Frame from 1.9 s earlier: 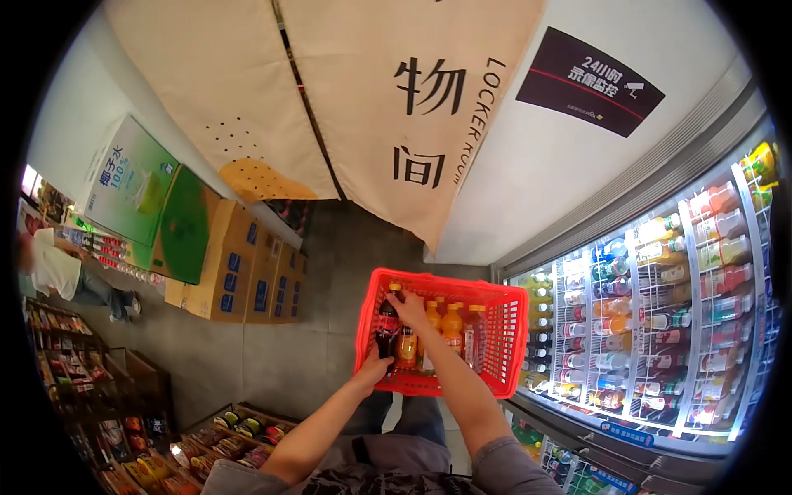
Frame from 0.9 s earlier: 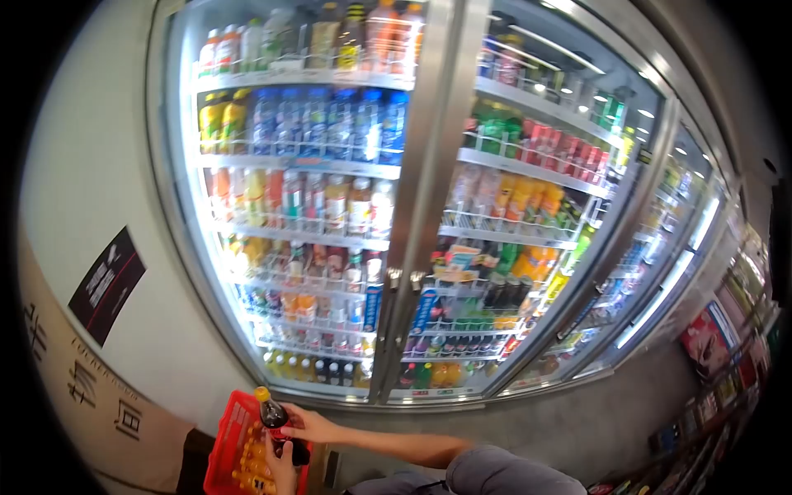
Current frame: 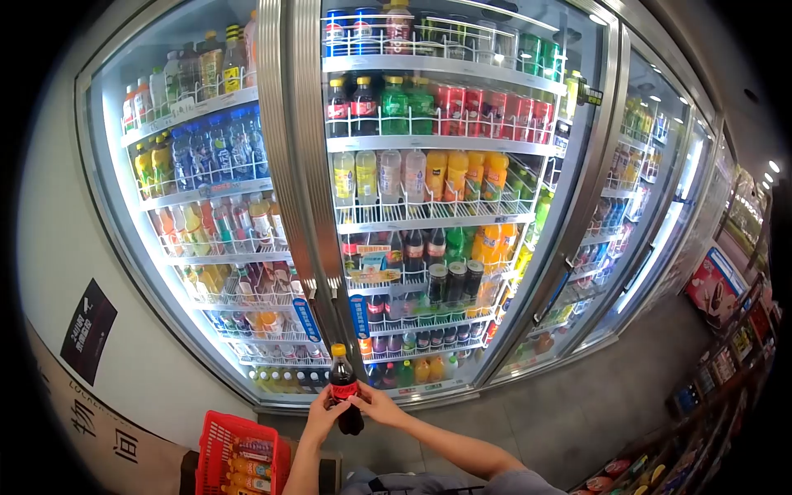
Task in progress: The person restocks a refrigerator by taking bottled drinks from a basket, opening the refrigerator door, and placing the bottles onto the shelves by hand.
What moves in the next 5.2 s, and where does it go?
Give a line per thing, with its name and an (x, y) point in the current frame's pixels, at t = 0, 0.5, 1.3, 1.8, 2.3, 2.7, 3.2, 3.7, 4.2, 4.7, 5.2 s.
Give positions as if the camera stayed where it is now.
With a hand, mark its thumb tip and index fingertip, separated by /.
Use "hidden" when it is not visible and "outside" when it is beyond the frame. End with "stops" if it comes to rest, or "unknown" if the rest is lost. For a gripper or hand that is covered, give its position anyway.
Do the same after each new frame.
cola bottle with yellow cap: (345, 392) (317, 363) (277, 364) (279, 395) (333, 465) outside outside (408, 412) (384, 323) (381, 297) (377, 256)
orange juice bottle with black label: hidden hidden hidden hidden hidden hidden hidden hidden (396, 305) (391, 267) (384, 252)
left hand: (348, 402)/(339, 383) (323, 375)/(317, 357) (284, 378)/(284, 360) (288, 408)/(286, 385) (338, 472)/(335, 442) outside/(414, 484) outside/(450, 473) (406, 417)/(409, 398) (384, 331)/(383, 322) (382, 310)/(373, 297) (376, 273)/(364, 257)
right hand: (351, 399)/(350, 381) (346, 329)/(351, 317) (310, 301)/(332, 311) (333, 340)/(339, 351) (404, 446)/(415, 436) (515, 494)/(514, 485) outside (418, 420)/(429, 400) (394, 332)/(401, 317) (389, 306)/(396, 290) (381, 272)/(391, 253)

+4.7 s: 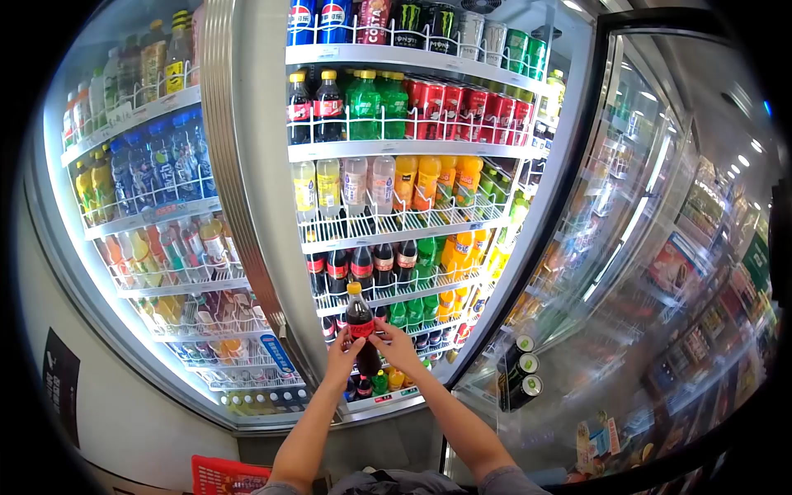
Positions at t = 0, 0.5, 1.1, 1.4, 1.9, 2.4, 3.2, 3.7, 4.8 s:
cola bottle with yellow cap: (361, 329) (352, 282) (330, 266) (324, 267) (316, 266) (318, 276) (318, 276) hidden hidden
orange juice bottle with black label: (366, 291) (356, 272) hidden hidden hidden hidden hidden hidden hidden
left hand: (362, 340)/(349, 324) (350, 299)/(335, 282) (331, 282)/(316, 271) (325, 280)/(310, 272) (314, 273)/(302, 274) (352, 312)/(336, 306) (357, 368)/(355, 358) (314, 453)/(313, 451) outside
right hand: (370, 337)/(375, 317) (355, 297)/(364, 275) (337, 278)/(339, 257) (332, 276)/(334, 257) (324, 276)/(327, 262) (355, 316)/(352, 304) (419, 351)/(416, 340) (329, 399)/(316, 388) outside/(215, 493)

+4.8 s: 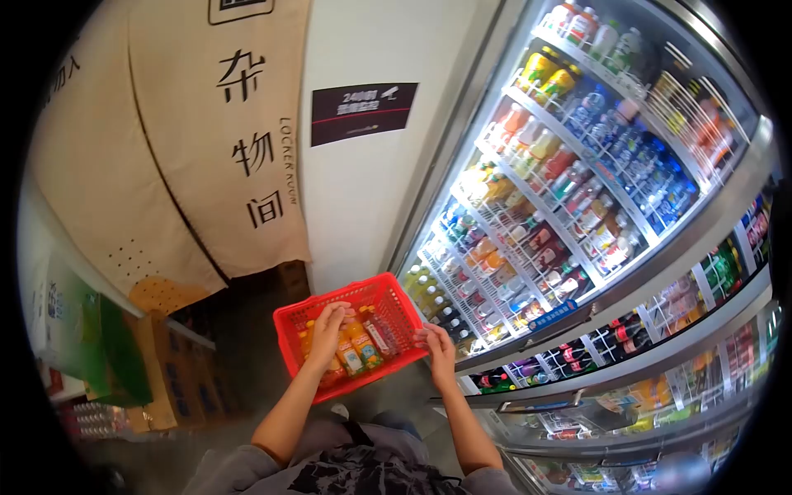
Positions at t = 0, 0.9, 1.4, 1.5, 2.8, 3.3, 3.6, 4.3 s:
left hand: (341, 309)/(349, 306) (313, 351)/(310, 348) (311, 348)/(311, 347) (313, 347)/(312, 347) (379, 314)/(382, 307) (510, 334)/(513, 317) (561, 347)/(562, 330) (583, 340)/(583, 326)
right hand: (431, 334)/(425, 325) (334, 335)/(332, 333) (329, 339)/(330, 341) (330, 338)/(330, 340) (399, 328)/(407, 309) (518, 349)/(532, 331) (558, 363)/(575, 345) (596, 337)/(597, 338)

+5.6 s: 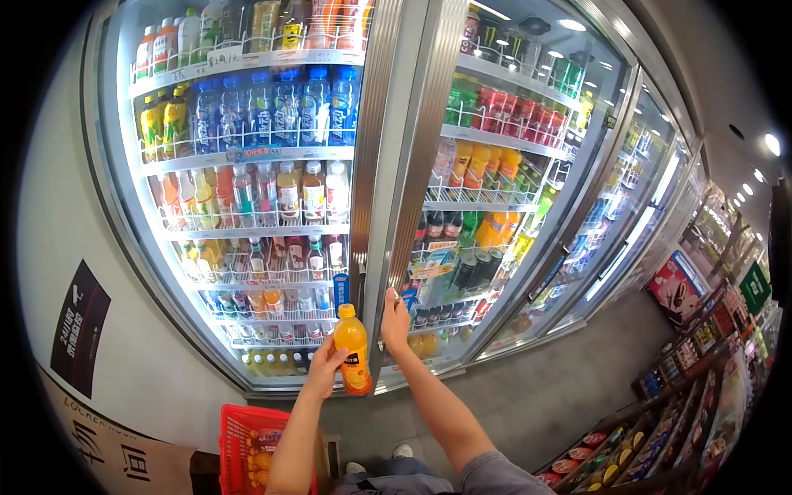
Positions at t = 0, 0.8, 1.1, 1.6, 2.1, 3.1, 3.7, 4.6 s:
left hand: (346, 351)/(343, 330) (412, 418)/(410, 393) (478, 446)/(475, 419) (552, 448)/(551, 423) (570, 402)/(570, 385) (495, 231)/(494, 220) (492, 185)/(488, 174) (485, 160)/(481, 149)
right hand: (391, 291)/(387, 304) (471, 391)/(474, 385) (527, 423)/(525, 415) (601, 429)/(598, 422) (573, 409)/(580, 394) (512, 243)/(514, 231) (511, 189)/(509, 180) (492, 168)/(498, 157)

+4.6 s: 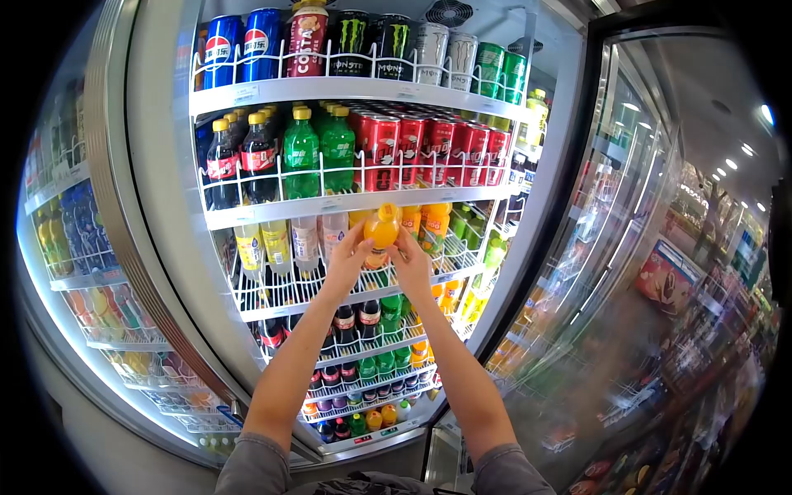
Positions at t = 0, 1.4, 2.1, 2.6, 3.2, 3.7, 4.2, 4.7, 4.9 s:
left hand: (373, 241)/(370, 220) (310, 325)/(295, 296) (201, 420)/(178, 390) outside/(175, 489) outside unknown
right hand: (390, 248)/(400, 225) (338, 295)/(346, 277) (219, 406)/(220, 375) outside/(204, 465) outside unknown

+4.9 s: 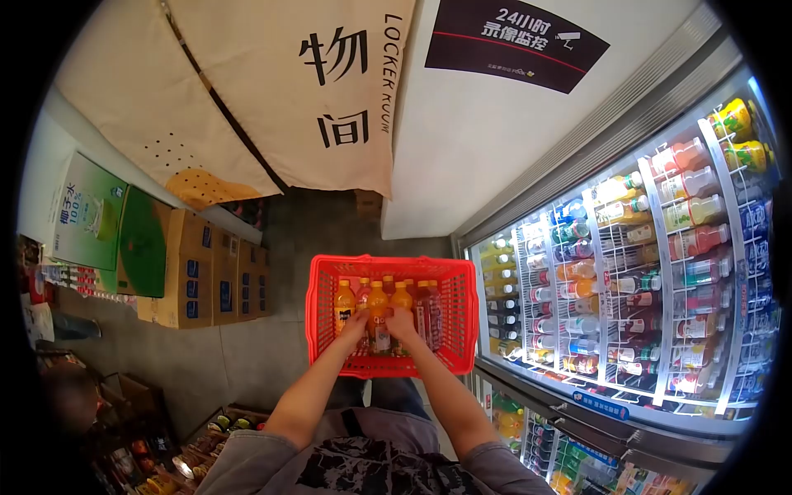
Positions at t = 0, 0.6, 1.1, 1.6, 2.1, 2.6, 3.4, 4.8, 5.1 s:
left hand: (368, 311)/(370, 311) (368, 314)/(367, 310) (368, 314)/(375, 309) (438, 355)/(451, 342) (565, 445)/(577, 431) (607, 483)/(614, 471) (610, 465)/(615, 456) (563, 470)/(571, 458) outside/(542, 493)
right hand: (385, 317)/(384, 309) (383, 314)/(384, 307) (386, 321)/(389, 303) (455, 362)/(466, 338) (570, 452)/(591, 431) (606, 488)/(623, 474) (614, 466)/(618, 462) (597, 486)/(581, 477) outside

